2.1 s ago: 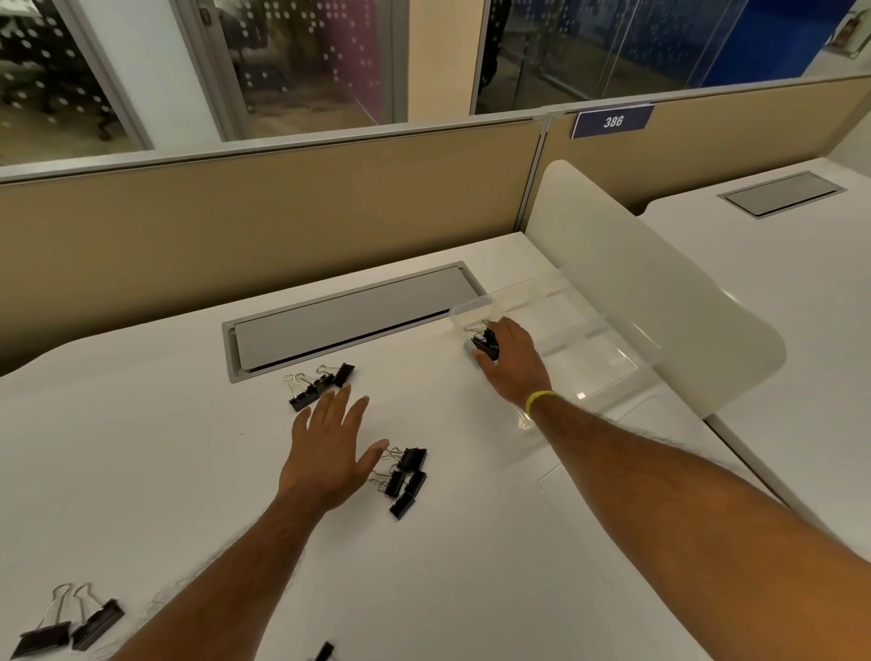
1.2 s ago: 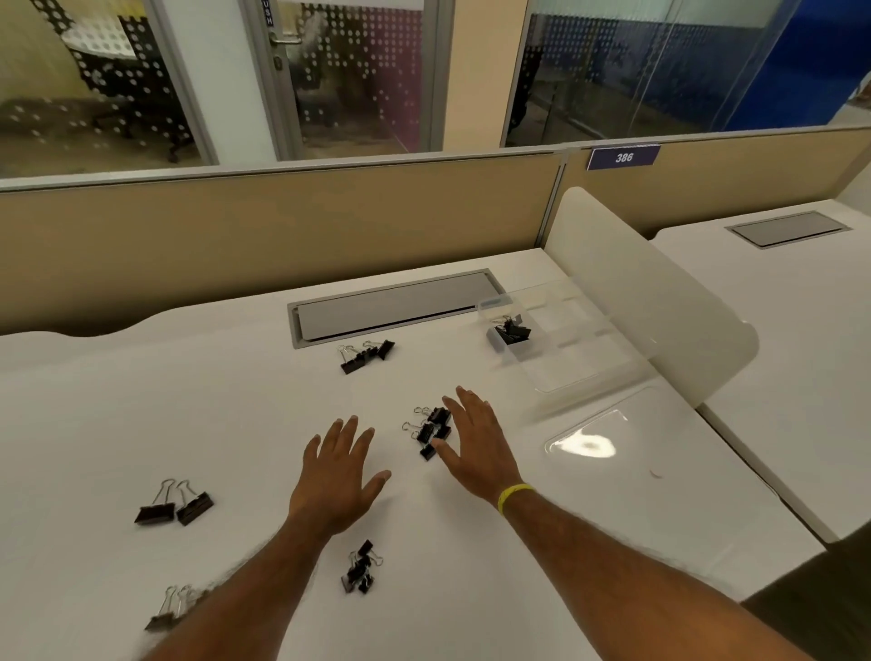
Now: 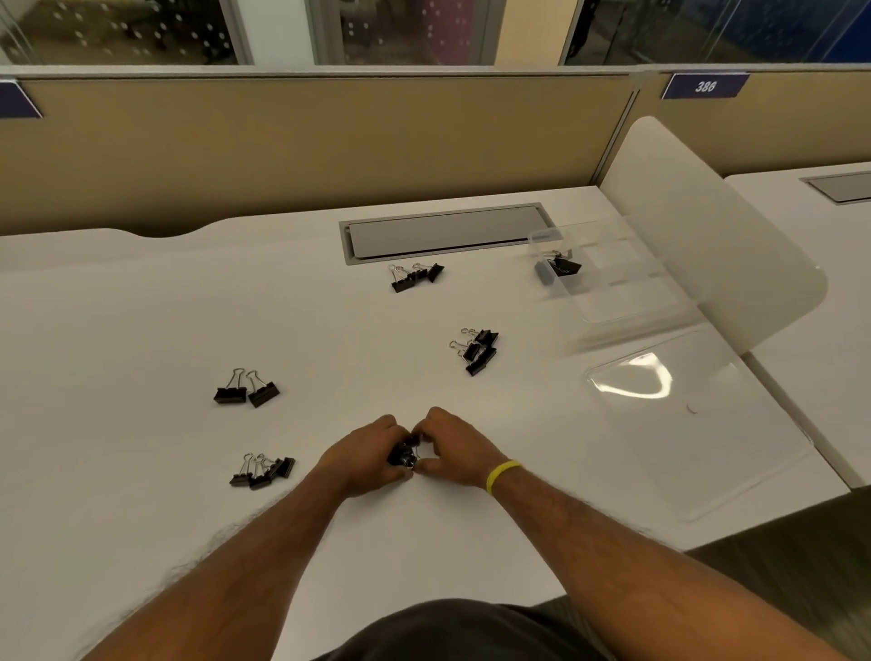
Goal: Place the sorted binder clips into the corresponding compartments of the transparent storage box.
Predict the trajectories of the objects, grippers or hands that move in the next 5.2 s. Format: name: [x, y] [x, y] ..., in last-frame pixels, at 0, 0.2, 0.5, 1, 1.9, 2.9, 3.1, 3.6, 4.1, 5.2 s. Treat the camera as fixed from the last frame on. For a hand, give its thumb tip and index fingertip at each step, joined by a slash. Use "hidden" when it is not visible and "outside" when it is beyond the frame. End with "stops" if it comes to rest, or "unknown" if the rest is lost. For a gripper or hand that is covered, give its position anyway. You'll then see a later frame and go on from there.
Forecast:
bunch of small black binder clips: [404, 451] [406, 452] [404, 451] [406, 441] [433, 425] [602, 300] [635, 286] [632, 301] stops
left hand: [411, 468]/[410, 442] [409, 465]/[407, 450] [410, 466]/[409, 448] [404, 447]/[408, 437] [428, 415]/[438, 415] [605, 285]/[619, 295] [636, 279]/[649, 286] [643, 270]/[650, 273] [628, 278]/[622, 272] [452, 409]/[434, 369]
right hand: [416, 463]/[414, 439] [415, 462]/[414, 443] [419, 462]/[418, 445] [418, 450]/[412, 438] [444, 414]/[437, 416] [615, 292]/[602, 291] [643, 280]/[633, 280] [662, 281]/[650, 274] [653, 294]/[647, 278] [471, 400]/[487, 354]

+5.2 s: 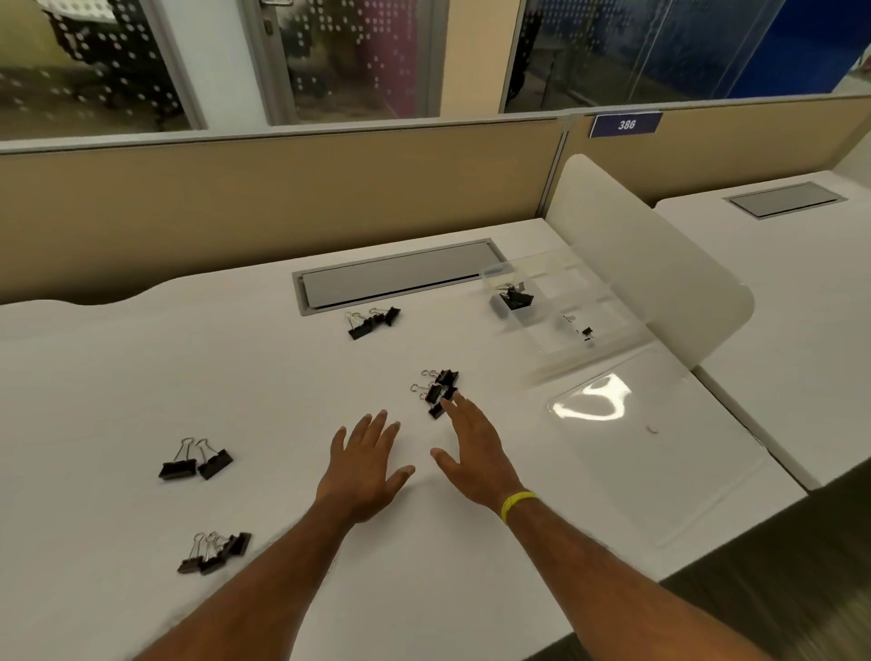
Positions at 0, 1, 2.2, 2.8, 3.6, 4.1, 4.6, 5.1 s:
bunch of medium black binder clips: [438, 390] [432, 390] [416, 376] [391, 394] [424, 402] [474, 361] [530, 320] [579, 284]
left hand: [414, 460]/[394, 418] [410, 420]/[396, 394] [410, 352]/[421, 355] [387, 372]/[398, 373] [411, 378]/[433, 386] [469, 332]/[493, 345] [561, 287]/[562, 294] [577, 270]/[565, 257]
right hand: [433, 447]/[446, 397] [421, 393]/[430, 369] [408, 373]/[410, 362] [417, 409]/[435, 384] [426, 396]/[429, 378] [467, 353]/[467, 341] [520, 343]/[570, 319] [588, 264]/[586, 265]

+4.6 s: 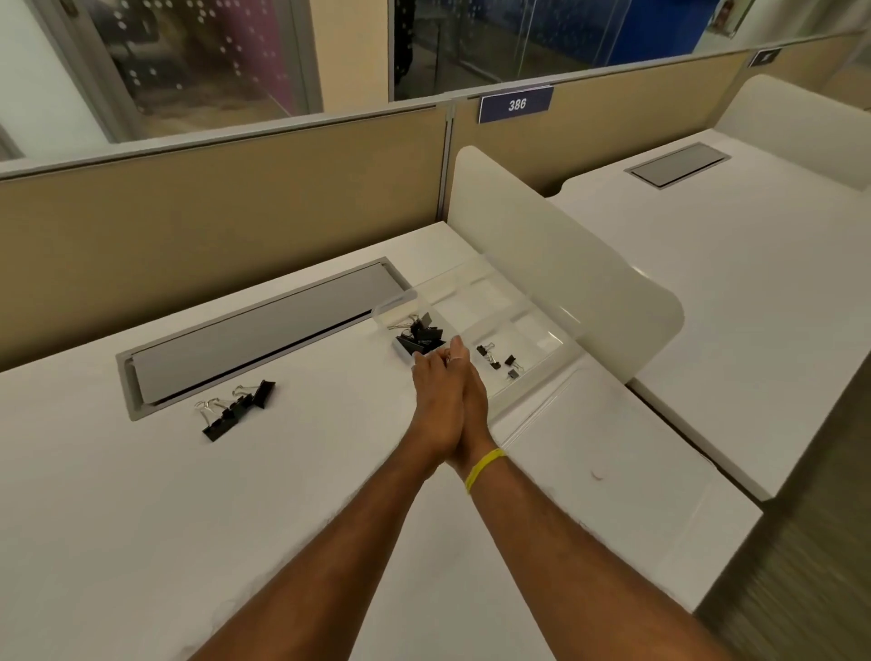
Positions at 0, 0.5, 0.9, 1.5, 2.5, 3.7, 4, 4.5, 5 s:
bunch of medium black binder clips: [440, 369] [492, 308] [507, 281] [490, 291] stops
left hand: [462, 347]/[469, 345] [480, 314]/[465, 293] [439, 329]/[437, 311] [433, 357]/[415, 331] [285, 634]/[248, 557] [162, 564]/[124, 514] [186, 511]/[153, 470] [194, 492]/[168, 460] [191, 495]/[169, 466]
right hand: [431, 408]/[486, 366] [497, 288]/[494, 292] [505, 255]/[504, 263] [478, 284]/[485, 276] [326, 561]/[332, 489] [201, 533]/[214, 464] [220, 447]/[239, 399] [224, 412]/[239, 391] [250, 410]/[248, 407]

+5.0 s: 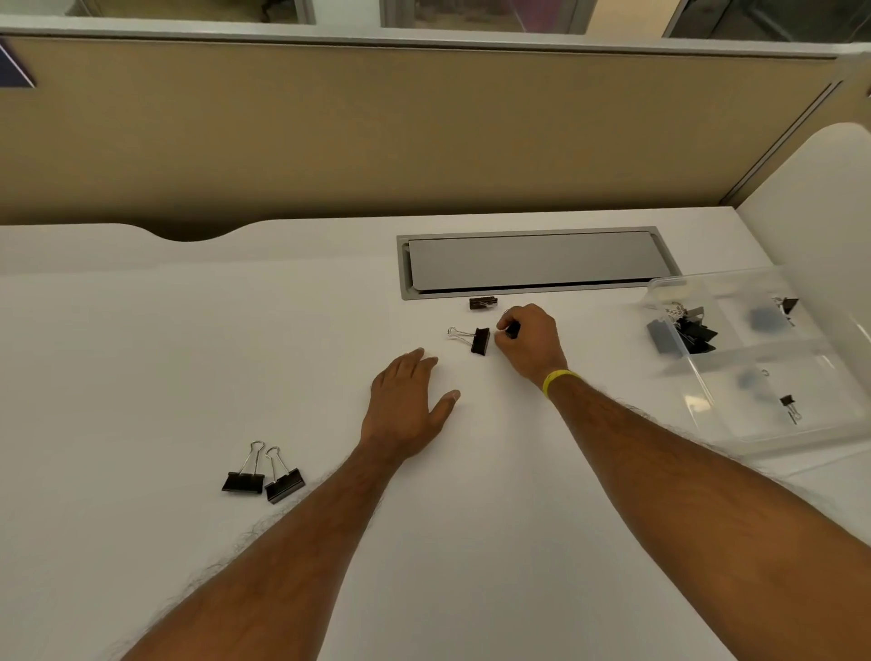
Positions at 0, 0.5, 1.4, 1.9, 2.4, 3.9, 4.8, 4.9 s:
bunch of black binder clips: [506, 328] [465, 358] [416, 379] [427, 374] [411, 388] [200, 525] [171, 530] [171, 530]
pair of large black binder clips: [263, 478] [263, 478] [263, 478] [263, 478] [263, 478] [263, 478] [253, 478] [244, 474]
left hand: [452, 388]/[432, 354] [458, 348]/[466, 352] [410, 368]/[424, 362] [407, 353]/[435, 354] [403, 370]/[417, 371] [191, 508]/[202, 496] [161, 517]/[169, 507] [159, 518]/[168, 508]
right hand: [502, 334]/[501, 330] [464, 366]/[473, 347] [470, 310]/[481, 297] [419, 354]/[431, 346] [461, 344]/[465, 321] [260, 505]/[289, 459] [246, 480]/[268, 482] [218, 488]/[258, 475]

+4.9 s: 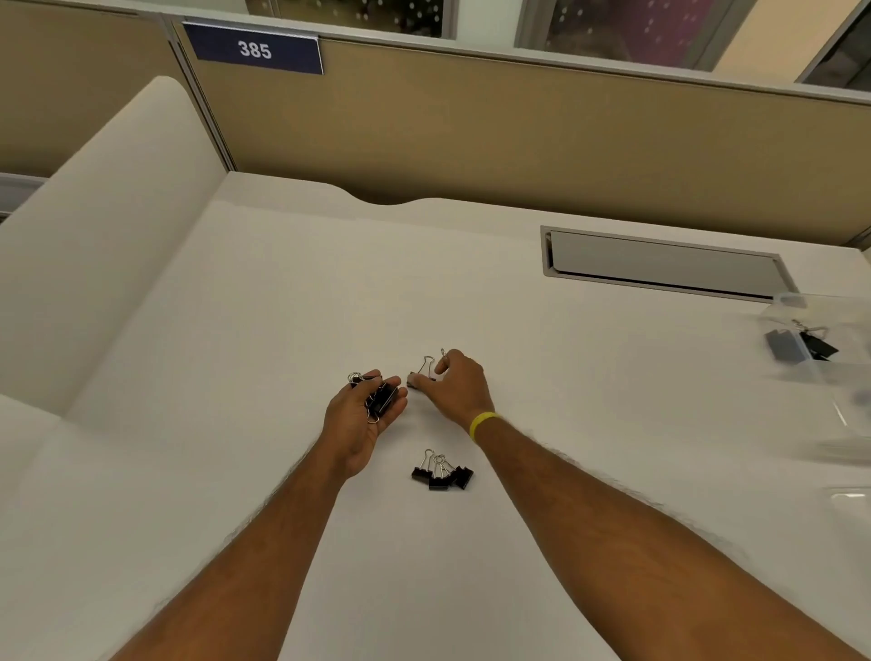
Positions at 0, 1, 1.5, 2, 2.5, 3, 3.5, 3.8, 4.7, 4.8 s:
bunch of black binder clips: [380, 397] [472, 388] [672, 408] [865, 413] outside [867, 345] stops
pair of large black binder clips: [429, 372] [505, 404] [678, 435] outside outside outside stops
left hand: [379, 383]/[383, 379] [473, 383]/[483, 364] unknown
right hand: [412, 376]/[438, 375] [514, 393]/[495, 382] [720, 399]/[688, 392] outside outside outside outside outside [612, 513]/[637, 454] [585, 514]/[608, 454]

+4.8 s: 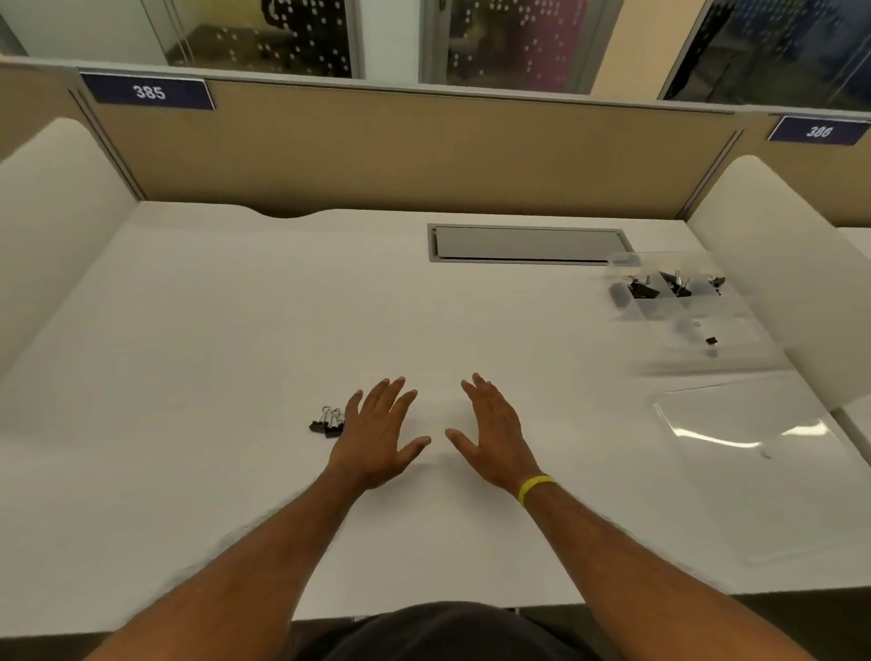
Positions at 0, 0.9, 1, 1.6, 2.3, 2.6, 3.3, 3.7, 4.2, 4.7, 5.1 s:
bunch of medium black binder clips: [328, 423] [332, 422] [334, 419] [296, 414] [269, 426] [287, 426] [377, 399] [501, 377] [652, 340] [682, 304] [677, 329]
left hand: [428, 435]/[411, 391] [269, 430]/[275, 405] [273, 421]/[280, 397] [286, 399]/[296, 388] [247, 407]/[278, 402] [267, 404]/[295, 402] [374, 374]/[400, 375] [489, 336]/[529, 363] [666, 295]/[677, 329] [711, 268]/[689, 284] [674, 266]/[663, 274]
right hand: [448, 429]/[465, 381] [353, 425]/[349, 421] [349, 422]/[347, 416] [337, 404]/[327, 392] [324, 427]/[325, 422] [327, 421]/[328, 418] [396, 388]/[389, 367] [503, 374]/[502, 354] [645, 338]/[641, 324] [684, 305]/[677, 294] [717, 329]/[708, 305]

